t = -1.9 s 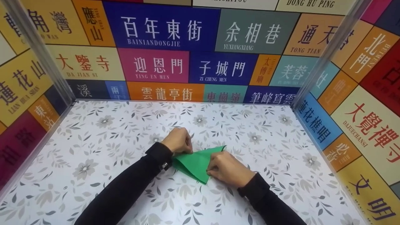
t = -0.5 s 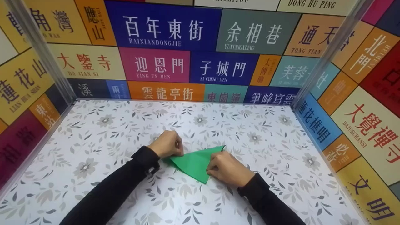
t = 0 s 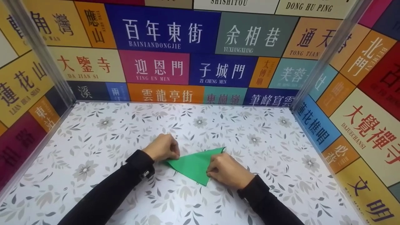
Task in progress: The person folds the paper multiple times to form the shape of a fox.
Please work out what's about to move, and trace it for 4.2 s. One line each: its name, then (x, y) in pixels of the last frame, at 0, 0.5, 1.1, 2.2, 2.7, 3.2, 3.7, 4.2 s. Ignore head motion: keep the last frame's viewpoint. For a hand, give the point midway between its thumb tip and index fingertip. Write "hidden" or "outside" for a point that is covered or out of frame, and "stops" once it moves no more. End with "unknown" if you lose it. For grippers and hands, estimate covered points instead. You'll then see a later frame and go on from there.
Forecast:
left hand: (181, 154) (176, 155) (167, 157) (188, 160) (194, 167) stops
right hand: (211, 171) (212, 171) (211, 171) (211, 171) (211, 171) (211, 171) (210, 156) (203, 147)

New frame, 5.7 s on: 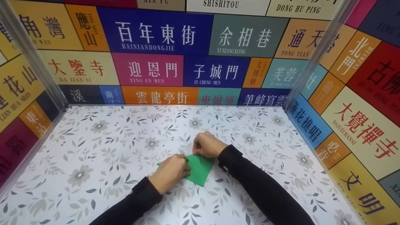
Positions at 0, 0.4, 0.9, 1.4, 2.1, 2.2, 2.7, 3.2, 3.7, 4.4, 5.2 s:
left hand: (193, 170) (193, 171) (193, 170) (193, 170) (193, 170) (193, 170) (194, 171) (194, 170) (194, 170) (194, 169) (189, 161)
right hand: (199, 149) (203, 148) (210, 146) (219, 144) (224, 142) (224, 142) (225, 143) (219, 143) (212, 152) (209, 158) (209, 158)

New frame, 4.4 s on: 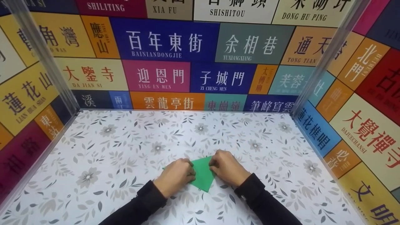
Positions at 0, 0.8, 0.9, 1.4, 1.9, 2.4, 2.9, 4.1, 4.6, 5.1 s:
green folded paper: (200, 171) (199, 171) (199, 171) (199, 171) (199, 172) (199, 166) (201, 158) stops
left hand: (199, 175) (194, 166) (194, 166) (194, 163) (195, 159) (195, 155) (200, 148) (205, 150) stops
right hand: (214, 164) (214, 164) (214, 164) (215, 164) (213, 163) (214, 152) (213, 147) stops

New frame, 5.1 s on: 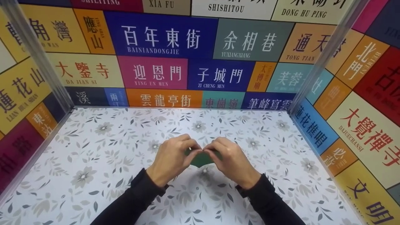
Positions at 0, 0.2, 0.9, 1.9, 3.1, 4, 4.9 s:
green folded paper: (201, 159) (201, 159) (200, 160) (199, 153) (193, 146) (197, 152) (200, 156)
left hand: (205, 148) (204, 147) (204, 148) (198, 145) (190, 139) (196, 144) (201, 149)
right hand: (210, 148) (210, 148) (210, 149) (218, 145) (247, 131) (228, 140) (211, 149)

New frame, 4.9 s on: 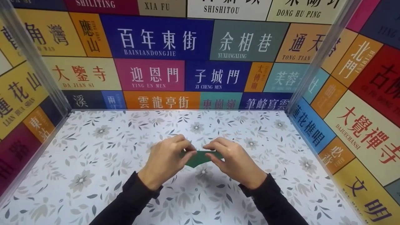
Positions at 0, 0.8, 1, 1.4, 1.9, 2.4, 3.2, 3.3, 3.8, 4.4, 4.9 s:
green folded paper: (198, 157) (201, 161) (201, 162) (201, 162) (201, 161) (201, 161) (211, 153) (211, 152) (214, 150) (209, 155) (205, 161)
left hand: (199, 150) (203, 151) (204, 153) (204, 152) (201, 151) (198, 149) (182, 138) (180, 136) (174, 131) (184, 134) (195, 146)
right hand: (209, 150) (210, 151) (209, 152) (209, 153) (212, 152) (213, 151) (225, 146) (226, 144) (230, 142) (223, 147) (219, 150)

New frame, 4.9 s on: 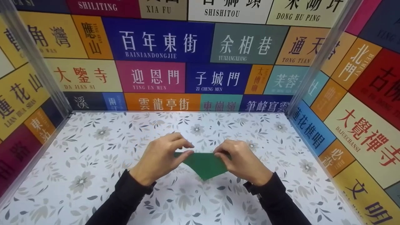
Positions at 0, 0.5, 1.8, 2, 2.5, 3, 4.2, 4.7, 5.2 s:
green folded paper: (206, 163) (204, 169) (194, 172) (194, 173) (195, 174) (196, 175) stops
left hand: (196, 148) (200, 155) (190, 156) (188, 156) (184, 158) (181, 162) (189, 167) (192, 172) (193, 172)
right hand: (219, 152) (215, 155) (212, 157) (213, 158) (214, 159) (215, 160) (216, 164) (215, 164) (210, 169)

